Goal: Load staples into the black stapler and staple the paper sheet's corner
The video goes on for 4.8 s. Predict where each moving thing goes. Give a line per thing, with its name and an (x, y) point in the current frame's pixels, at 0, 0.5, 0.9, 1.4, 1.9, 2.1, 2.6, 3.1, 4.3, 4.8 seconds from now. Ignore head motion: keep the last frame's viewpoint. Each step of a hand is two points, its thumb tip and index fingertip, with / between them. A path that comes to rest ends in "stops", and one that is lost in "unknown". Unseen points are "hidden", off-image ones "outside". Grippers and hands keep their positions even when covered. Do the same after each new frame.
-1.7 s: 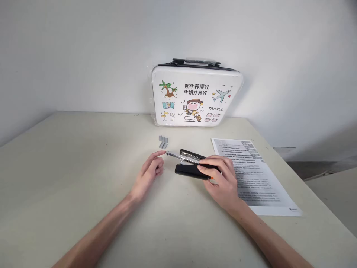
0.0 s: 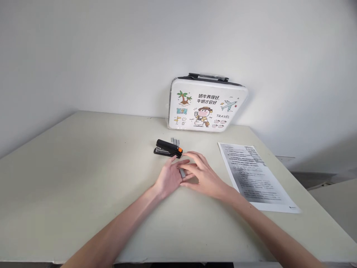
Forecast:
small gray strip of staples: (182, 173) (255, 163) (279, 169) stops
left hand: (179, 156)/(189, 161) (187, 156)/(197, 165) (189, 155)/(198, 166) (188, 155)/(196, 165) (186, 154)/(195, 164) (185, 154)/(195, 164) (183, 154)/(194, 165) (184, 155)/(194, 165) stops
right hand: (182, 182)/(179, 170) (253, 168)/(251, 160) (277, 172)/(276, 168) (223, 166)/(220, 157) (226, 169)/(220, 157) (228, 169)/(221, 156) (230, 170)/(221, 156) (230, 169)/(220, 166) (231, 167)/(223, 168) (232, 162)/(231, 155)

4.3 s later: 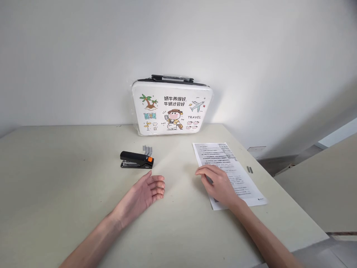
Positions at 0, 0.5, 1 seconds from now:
printed paper sheet: (225, 173) (225, 173) (205, 194)
left hand: (154, 172)/(163, 181) (154, 172)/(163, 181) (163, 181)/(167, 187)
right hand: (205, 175)/(197, 177) (207, 168)/(206, 160) (186, 189)/(184, 177)

